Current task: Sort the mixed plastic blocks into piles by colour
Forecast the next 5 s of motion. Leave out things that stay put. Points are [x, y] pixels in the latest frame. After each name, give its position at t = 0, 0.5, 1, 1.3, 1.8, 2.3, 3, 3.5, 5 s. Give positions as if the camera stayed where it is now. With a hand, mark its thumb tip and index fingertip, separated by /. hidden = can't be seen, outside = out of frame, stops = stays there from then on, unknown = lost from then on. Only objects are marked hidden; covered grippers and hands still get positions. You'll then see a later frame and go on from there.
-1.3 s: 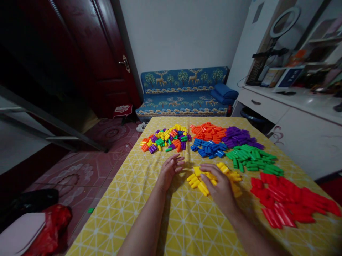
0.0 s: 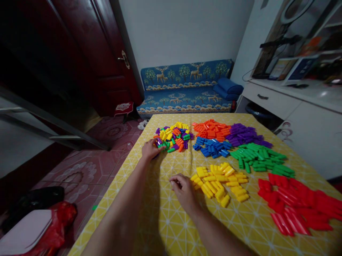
green plastic block: hidden [176, 160] [180, 172] [181, 169] [237, 151] [237, 154] hidden hidden hidden
yellow plastic block: hidden hidden hidden [172, 183] [188, 186] [188, 186] [176, 170] [175, 176] [185, 165]
left hand: [166, 147]/[159, 139] [178, 163]/[175, 153] [180, 168]/[179, 162] [181, 168]/[175, 170] [179, 167]/[178, 158] [175, 163]/[171, 149] [181, 173]/[181, 162] [177, 161]/[176, 165] [184, 164]/[183, 158]
right hand: [174, 182]/[170, 182] [180, 176]/[181, 167] [179, 177]/[181, 163] [180, 176]/[182, 167] [239, 155]/[245, 153] [238, 161]/[249, 155] [193, 183]/[190, 173] [188, 183]/[188, 172] [237, 166]/[235, 165]

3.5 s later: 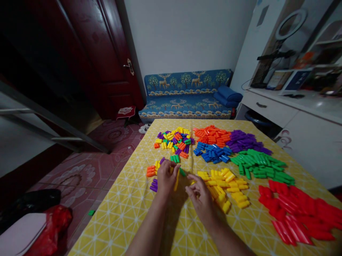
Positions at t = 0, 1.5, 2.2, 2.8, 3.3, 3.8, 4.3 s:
yellow plastic block: [176, 181] [186, 169] [204, 176] stops
left hand: [178, 165]/[177, 169] [185, 168]/[184, 162] [197, 180]/[196, 178] [188, 174]/[191, 172] [191, 151]/[195, 147] [191, 144]/[191, 142] [192, 137]/[193, 133]
right hand: [189, 188]/[189, 177] [238, 172]/[235, 171] [215, 175]/[211, 172] [190, 184]/[186, 182] [184, 186]/[182, 190] [183, 188]/[181, 191] [182, 190]/[180, 193]

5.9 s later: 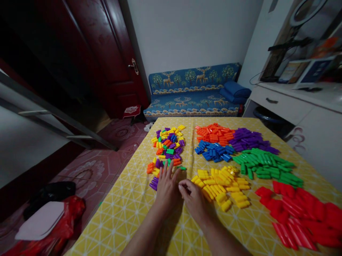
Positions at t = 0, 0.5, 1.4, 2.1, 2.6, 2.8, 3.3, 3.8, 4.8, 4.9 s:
purple plastic block: hidden hidden hidden [181, 171] [197, 175] [226, 148] hidden hidden hidden hidden
purple plastic block: hidden hidden hidden hidden [167, 176] [167, 176] [167, 176] [173, 176] [189, 176] [189, 177]
left hand: [178, 185]/[180, 170] [184, 162]/[184, 152] [181, 172]/[181, 169] [179, 168]/[184, 167] [185, 174]/[189, 172] [186, 175]/[189, 172] [184, 176]/[189, 174] [175, 180]/[172, 166] [187, 178]/[190, 184] [187, 179]/[190, 186]
right hand: [180, 185]/[178, 187] [183, 182]/[182, 182] [183, 183]/[182, 183] [187, 183]/[189, 171] [193, 179]/[197, 170] [220, 150]/[224, 146] [213, 153]/[216, 145] [184, 184]/[181, 177] [191, 179]/[191, 173] [191, 179]/[192, 174]

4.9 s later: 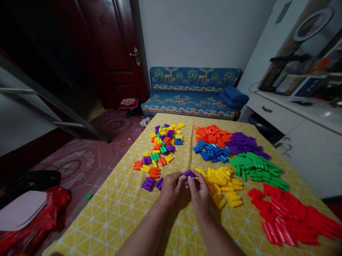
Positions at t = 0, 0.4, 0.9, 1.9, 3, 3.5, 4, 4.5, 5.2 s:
purple plastic block: [188, 175] [224, 153] [229, 145] hidden hidden hidden hidden hidden hidden
purple plastic block: [159, 184] [159, 184] [159, 184] [170, 173] [227, 146] hidden hidden hidden hidden
narrow green plastic block: hidden hidden hidden hidden hidden [173, 173] [174, 181] [183, 175] [217, 184]
orange plastic block: [154, 173] [154, 173] [154, 173] [154, 173] [154, 173] [160, 173] [165, 172] [170, 172] [174, 169]
left hand: [186, 176]/[187, 183] [180, 172]/[182, 180] [175, 169]/[178, 176] [161, 164]/[166, 167] [176, 168]/[179, 170] [164, 167]/[167, 161] [165, 170]/[169, 166] [176, 170]/[179, 167] [172, 170]/[175, 158]
right hand: [190, 177]/[190, 172] [225, 154]/[227, 152] [223, 148]/[225, 142] [174, 174]/[169, 174] [227, 144]/[230, 143] [180, 179]/[175, 167] [176, 183]/[170, 178] [189, 176]/[186, 173] [256, 173]/[268, 172]

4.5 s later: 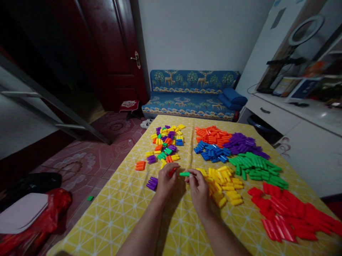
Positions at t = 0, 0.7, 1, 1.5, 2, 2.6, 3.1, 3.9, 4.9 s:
narrow green plastic block: [185, 174] [219, 183] [235, 187] [266, 195] stops
orange plastic block: [172, 171] [176, 169] [180, 168] [191, 175] hidden hidden hidden hidden hidden
orange plastic block: [169, 159] [169, 159] [169, 159] [169, 159] [169, 159] [174, 163] [179, 165] [182, 173] [183, 172]
left hand: [178, 170]/[180, 167] [174, 170]/[176, 159] [181, 169]/[179, 158] [193, 181]/[193, 167] [188, 174]/[190, 170] [172, 167]/[174, 157] [177, 164]/[178, 160] [158, 165]/[150, 157] [174, 167]/[178, 163]
right hand: [191, 175]/[188, 173] [255, 172]/[267, 171] [225, 169]/[226, 162] [193, 177]/[191, 169] [214, 144]/[220, 138] [182, 176]/[182, 169] [184, 174]/[186, 165] [183, 175]/[184, 173] [186, 173]/[186, 168]

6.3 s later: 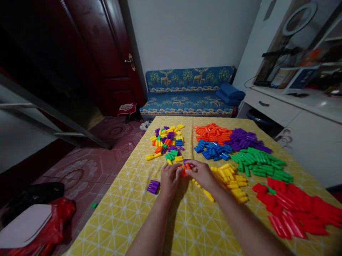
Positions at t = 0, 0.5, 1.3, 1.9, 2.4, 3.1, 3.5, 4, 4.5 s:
purple plastic block: [187, 161] [187, 161] [182, 173] [184, 170] [195, 164] hidden hidden hidden hidden
wide purple plastic block: [153, 186] [153, 186] [161, 182] [165, 180] [180, 155] [182, 157] [188, 159] [207, 158] hidden
left hand: [181, 168]/[183, 167] [167, 167]/[167, 163] [172, 162]/[175, 157] [163, 186]/[165, 175] [184, 161]/[179, 155] [184, 161]/[180, 155] [186, 160]/[186, 165] [192, 166]/[191, 169] [192, 166]/[192, 168]
right hand: [188, 170]/[184, 163] [193, 160]/[191, 153] [186, 177]/[180, 166] [183, 173]/[182, 165] [196, 169]/[195, 160] [245, 133]/[248, 131] [191, 164]/[191, 153] [207, 157]/[209, 155] [241, 141]/[244, 135]

